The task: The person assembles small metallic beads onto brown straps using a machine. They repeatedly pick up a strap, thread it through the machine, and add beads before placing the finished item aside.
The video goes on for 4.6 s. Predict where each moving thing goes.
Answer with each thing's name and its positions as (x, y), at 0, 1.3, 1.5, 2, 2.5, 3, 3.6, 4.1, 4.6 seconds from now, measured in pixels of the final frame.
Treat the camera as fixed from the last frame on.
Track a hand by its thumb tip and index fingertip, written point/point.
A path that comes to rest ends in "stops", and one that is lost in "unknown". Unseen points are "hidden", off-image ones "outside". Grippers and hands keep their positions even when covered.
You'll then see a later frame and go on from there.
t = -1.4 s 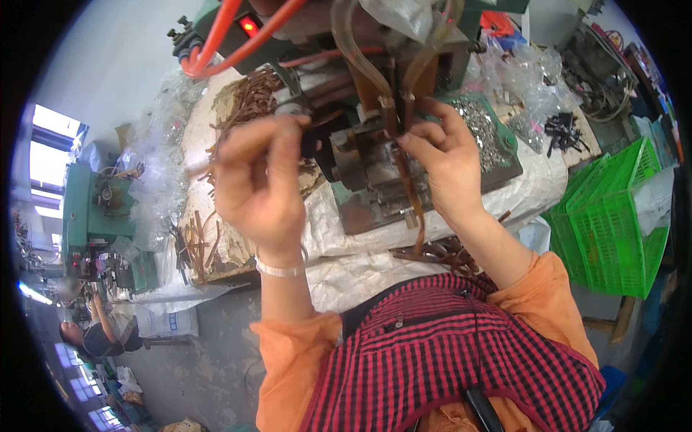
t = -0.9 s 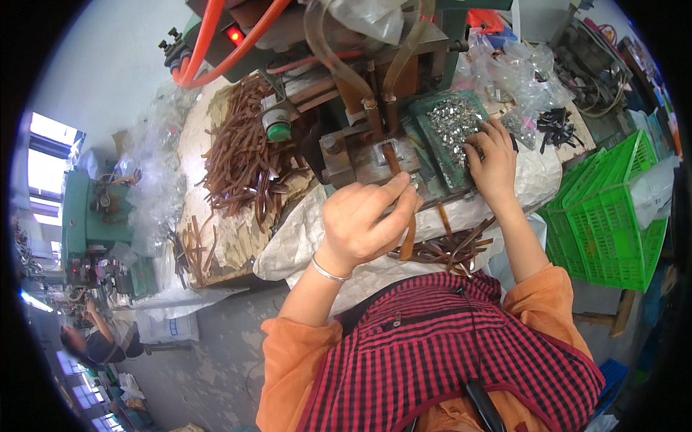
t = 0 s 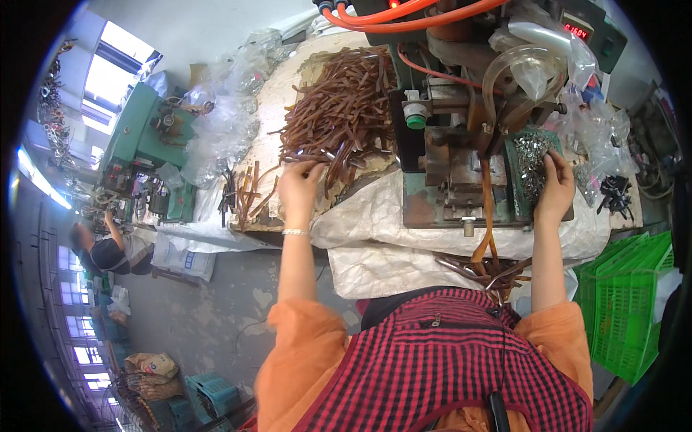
brown strap: (308, 159) (439, 171) (478, 177) (495, 222) (487, 206) (487, 206) (487, 206) hidden hidden
brown strap: hidden hidden hidden hidden hidden hidden (335, 160) (401, 182) (483, 215)
left hand: (320, 168)/(314, 165) (418, 125)/(412, 114) (466, 202)/(476, 197) (499, 215)/(495, 210) (338, 167)/(328, 169) (339, 141)/(327, 145) (350, 156)/(353, 156) (466, 202)/(466, 190) (490, 217)/(494, 211)
right hand: (549, 158)/(550, 151) (493, 161)/(505, 131) (521, 177)/(529, 153) (533, 169)/(537, 157) (541, 160)/(541, 152) (553, 182)/(555, 173) (490, 155)/(500, 138) (534, 189)/(544, 166) (528, 176)/(530, 166)

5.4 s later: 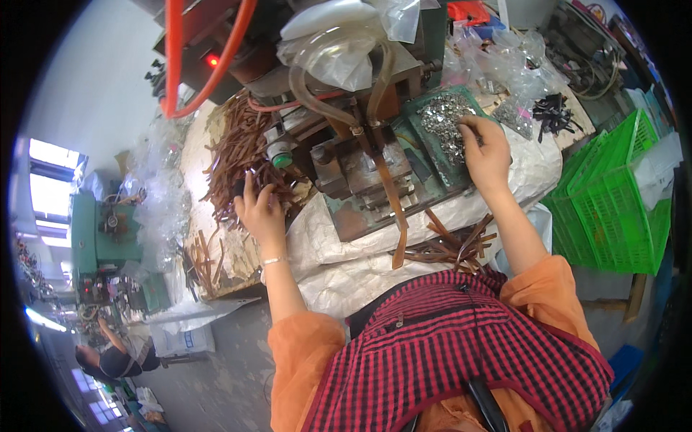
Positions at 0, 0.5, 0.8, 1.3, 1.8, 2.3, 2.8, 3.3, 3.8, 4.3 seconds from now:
brown strap: hidden (258, 195) (273, 208) (323, 206) (398, 204) (398, 206) (398, 206) (398, 206) hidden hidden
brown strap: hidden hidden hidden hidden hidden hidden hidden (281, 195) (234, 232) (399, 208)
left hand: (271, 197)/(268, 186) (250, 189)/(259, 185) (268, 198)/(272, 197) (376, 209)/(362, 196) (419, 203)/(410, 196) (245, 221)/(241, 216) (242, 230)/(241, 228) (265, 190)/(275, 185) (234, 226)/(231, 226) (411, 204)/(405, 199)
right hand: (468, 131)/(465, 125) (431, 143)/(425, 132) (390, 143)/(395, 116) (440, 151)/(440, 128) (468, 119)/(470, 117) (460, 127)/(459, 118) (508, 159)/(508, 152) (394, 142)/(399, 121) (390, 160)/(393, 117) (477, 157)/(481, 146)

